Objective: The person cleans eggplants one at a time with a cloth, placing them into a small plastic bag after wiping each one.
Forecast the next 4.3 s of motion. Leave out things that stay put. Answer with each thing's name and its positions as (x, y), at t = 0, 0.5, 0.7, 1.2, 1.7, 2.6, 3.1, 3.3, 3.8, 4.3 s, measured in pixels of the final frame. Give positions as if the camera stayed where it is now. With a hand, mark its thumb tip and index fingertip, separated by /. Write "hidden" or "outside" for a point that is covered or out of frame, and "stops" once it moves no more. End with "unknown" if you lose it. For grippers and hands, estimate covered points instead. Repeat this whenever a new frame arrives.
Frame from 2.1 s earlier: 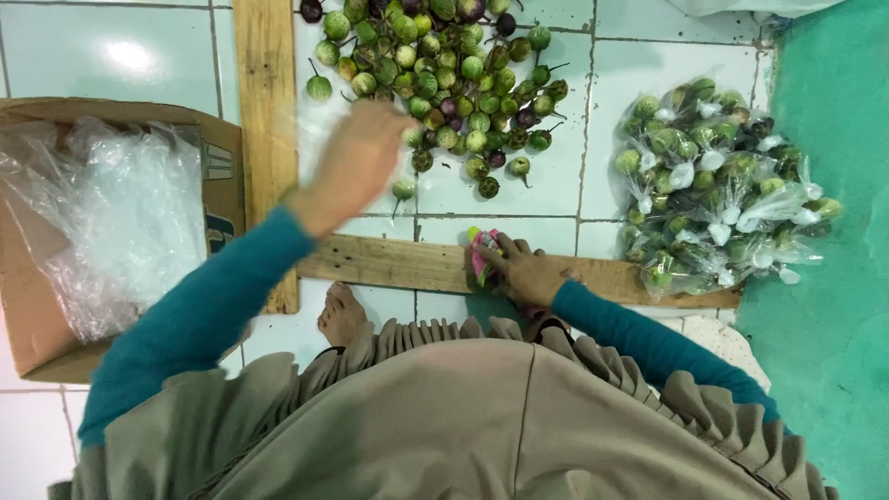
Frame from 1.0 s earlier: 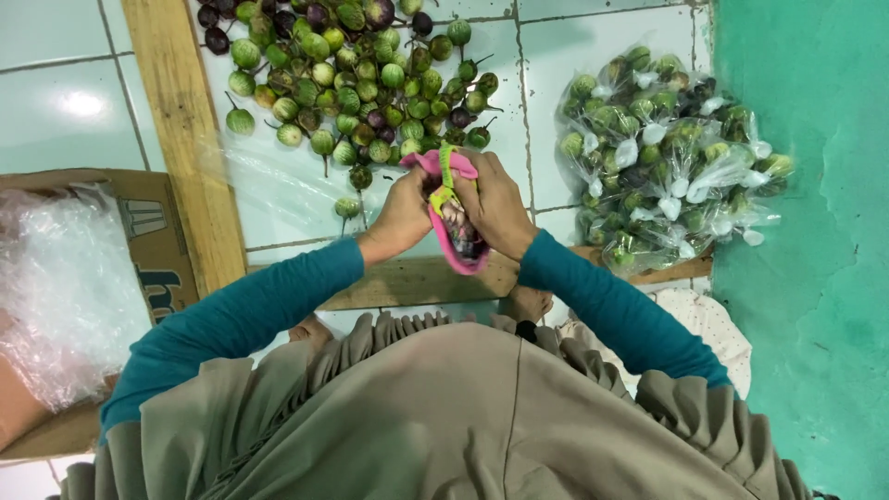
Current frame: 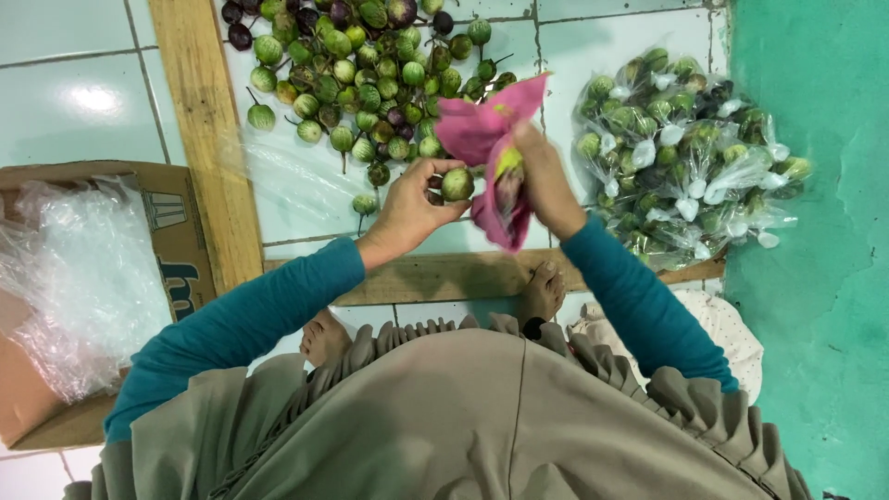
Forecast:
pink and yellow cloth: (495, 156) (483, 175) (485, 170) (494, 179) (470, 212) (456, 232) (476, 264) stops
small clear plastic bag: (301, 175) (301, 175) (301, 175) (301, 175) (301, 175) (301, 175) (301, 175) (301, 175) (302, 181) (341, 195)
round green eggplant: (456, 183) (455, 187) (450, 190) (453, 189) (444, 213) (408, 223) (390, 227) (355, 190) (340, 177) (324, 143)
left hand: (470, 201)/(459, 163) (469, 202)/(461, 171) (476, 205)/(463, 178) (466, 202)/(443, 176) (474, 224)/(457, 201) (469, 253)/(459, 226) (394, 244)/(389, 232) (360, 212)/(346, 183) (244, 169)/(235, 157) (326, 179)/(323, 173)
right hand: (508, 133)/(489, 145) (488, 141)/(485, 148) (481, 164)/(486, 147) (505, 144)/(490, 163) (463, 184)/(472, 186) (453, 228)/(457, 215) (397, 235)/(397, 210) (344, 197)/(334, 175) (317, 197)/(310, 171) (294, 149)/(281, 126)

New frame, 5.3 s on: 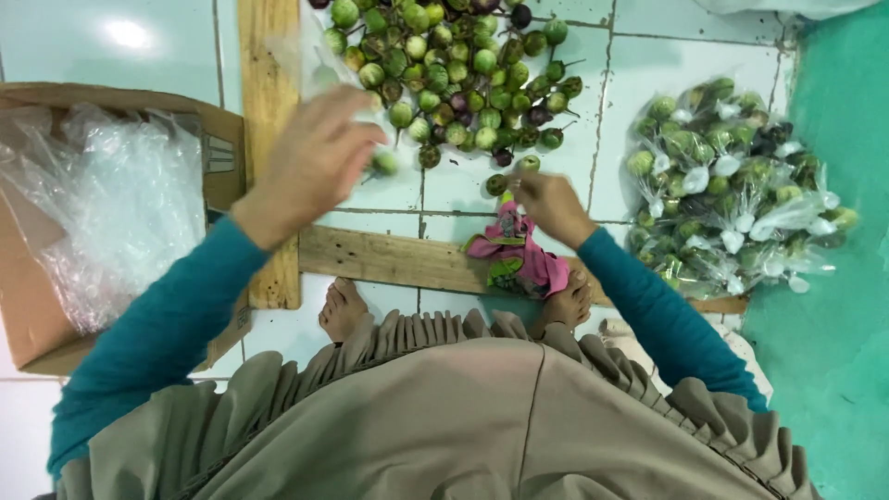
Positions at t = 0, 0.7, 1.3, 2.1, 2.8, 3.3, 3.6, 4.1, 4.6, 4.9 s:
pink and yellow cloth: (517, 253) (517, 243) (659, 78) outside outside outside outside (565, 16) (573, 12) (591, 10)
small clear plastic bag: (338, 104) (356, 111) stops
dark green eggplant: (496, 183) (505, 194) hidden hidden hidden outside outside (563, 4) (553, 22) (548, 32)
round green eggplant: (383, 162) (361, 152) stops
left hand: (375, 145)/(379, 139) (500, 206)/(509, 186) (653, 34)/(642, 44) outside outside (610, 10)/outside (606, 15)/outside (607, 48)/outside (605, 53)/outside (584, 38)/outside
right hand: (512, 187)/(507, 177) (530, 262)/(515, 240) (671, 58)/(711, 14) outside outside outside outside outside outside outside

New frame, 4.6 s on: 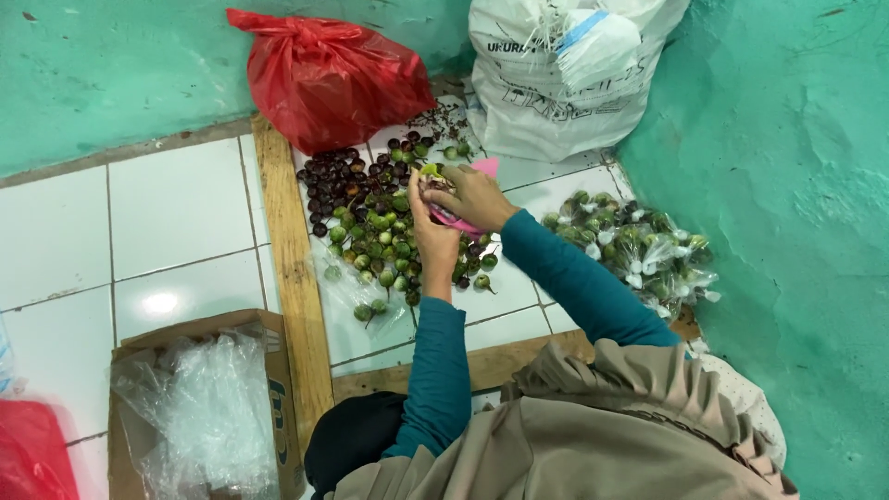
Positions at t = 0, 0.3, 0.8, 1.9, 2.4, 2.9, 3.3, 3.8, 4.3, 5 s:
pink and yellow cloth: (453, 197) (463, 193) (467, 205) (473, 195) (479, 240) (519, 342) stops
small clear plastic bag: (354, 286) (354, 286) (354, 286) (354, 286) (354, 286) (354, 286) (352, 285) (357, 276) (370, 294) (394, 305)
dark green eggplant: (441, 206) (441, 210) (445, 213) (461, 203) (435, 235) (418, 295) (408, 289) (465, 259) (398, 240) (388, 274)
left hand: (470, 210)/(412, 171) (458, 207)/(406, 179) (475, 211)/(416, 178) (476, 210)/(459, 191) (443, 242)/(429, 223) (422, 299)/(416, 288) (385, 290)/(390, 286) (382, 312)/(382, 304) (392, 333)/(396, 335) (404, 338)/(408, 342)
right hand: (423, 196)/(440, 182) (443, 167)/(467, 176) (444, 174)/(464, 182) (452, 178)/(466, 185) (459, 211)/(466, 220) (462, 307)/(469, 301) (413, 274)/(410, 282) (459, 251)/(456, 256) (403, 229)/(396, 230) (385, 260)/(386, 264)

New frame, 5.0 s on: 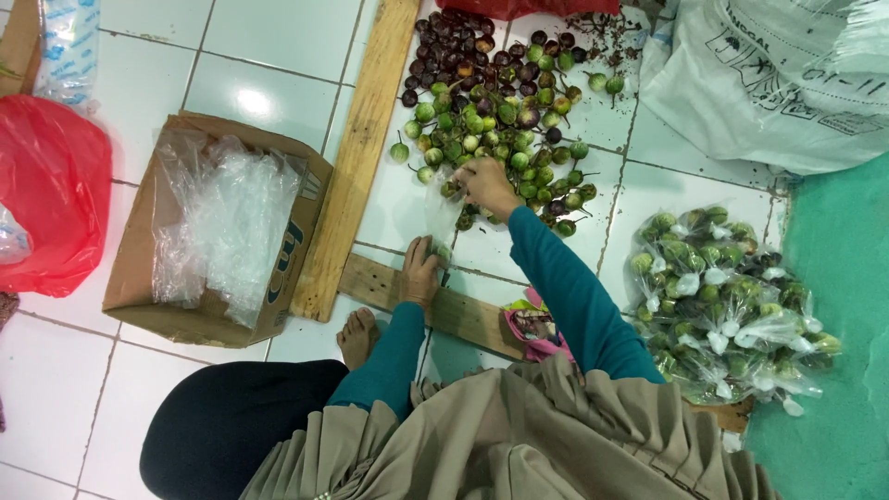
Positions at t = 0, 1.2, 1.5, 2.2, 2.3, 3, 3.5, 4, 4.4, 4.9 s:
small clear plastic bag: (442, 222) (444, 247) (463, 229) (544, 251) (548, 251) (560, 253) (575, 258) (566, 265) (558, 254) (562, 251)
left hand: (435, 258)/(437, 264) (447, 223)/(454, 194) (464, 254)/(455, 183) (527, 257)/(536, 251) (528, 264)/(538, 254) (535, 263)/(555, 253) (554, 282)/(566, 259) (566, 288)/(569, 287) (559, 280)/(559, 284) (561, 273)/(548, 287)
right hand: (458, 170)/(457, 176) (461, 248)/(466, 231) (466, 222)/(498, 239) (595, 187)/(594, 191) (600, 201)/(598, 187) (565, 218)/(553, 212) (606, 212)/(584, 193) (585, 249)/(579, 244) (545, 270)/(548, 208) (562, 239)/(570, 213)

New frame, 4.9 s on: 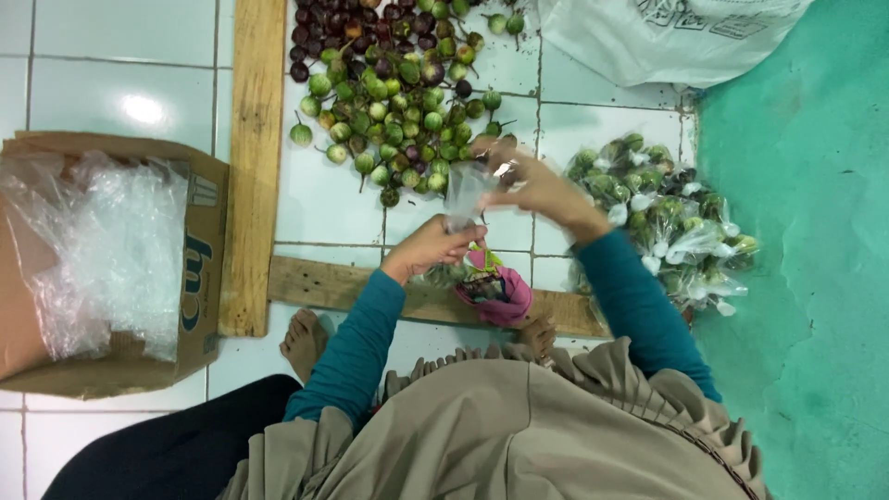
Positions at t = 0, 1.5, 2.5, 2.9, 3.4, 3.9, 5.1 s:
small clear plastic bag: (463, 211) (455, 239) (456, 212) (453, 212) (455, 212) (482, 199) (713, 259)
left hand: (485, 232)/(475, 250) (477, 225)/(475, 179) (462, 200)/(452, 200) (452, 193)/(452, 195) (456, 200)/(457, 195) (474, 205)/(479, 188) (679, 250)/(741, 250)
right hand: (471, 197)/(476, 168) (471, 198)/(468, 203) (467, 198)/(465, 197) (461, 204)/(448, 175) (465, 205)/(456, 176) (485, 190)/(484, 182) (746, 252)/(743, 239)

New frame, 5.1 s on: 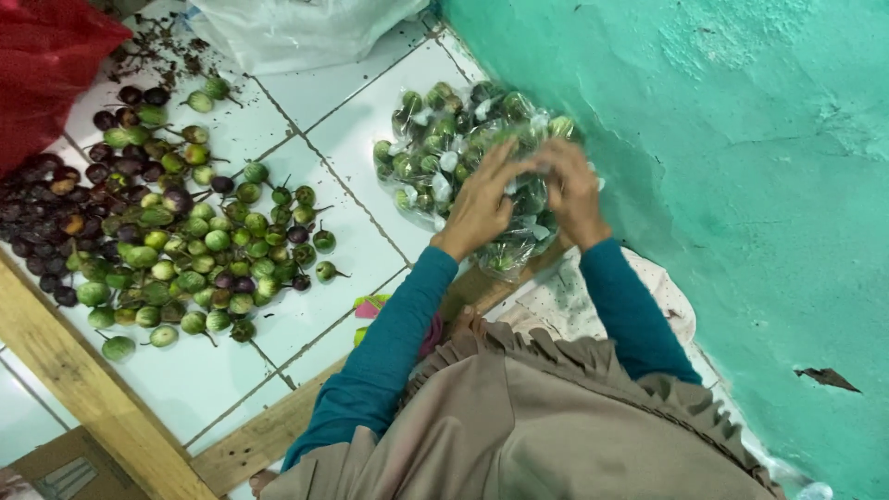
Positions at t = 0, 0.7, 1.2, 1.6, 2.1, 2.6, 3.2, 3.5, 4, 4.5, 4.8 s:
pink and yellow cloth: (396, 319) (396, 319) (396, 319) (396, 319) (396, 319) (396, 319) (396, 319) (400, 340) (394, 324) (390, 310) (354, 242)
small clear plastic bag: (525, 187) (518, 204) hidden hidden hidden hidden hidden hidden hidden hidden hidden
small clear plastic bag: hidden hidden hidden hidden outside outside (68, 453) (121, 419) (91, 426) stops
left hand: (497, 198)/(538, 166) (488, 223)/(511, 201) (353, 274)/(368, 258) (79, 487)/(79, 459) outside outside (110, 418)/(123, 411) (147, 407)/(112, 413) (317, 285)/(321, 273) (334, 275)/(326, 257) (279, 284)/(292, 274)
right hand: (546, 161)/(534, 153) (555, 189)/(533, 190) (395, 226)/(382, 240) (143, 433)/(150, 442) outside outside (231, 417)/(239, 412) (350, 340)/(345, 334) (388, 331)/(367, 322) (380, 318)/(352, 298) (324, 237)/(304, 198)

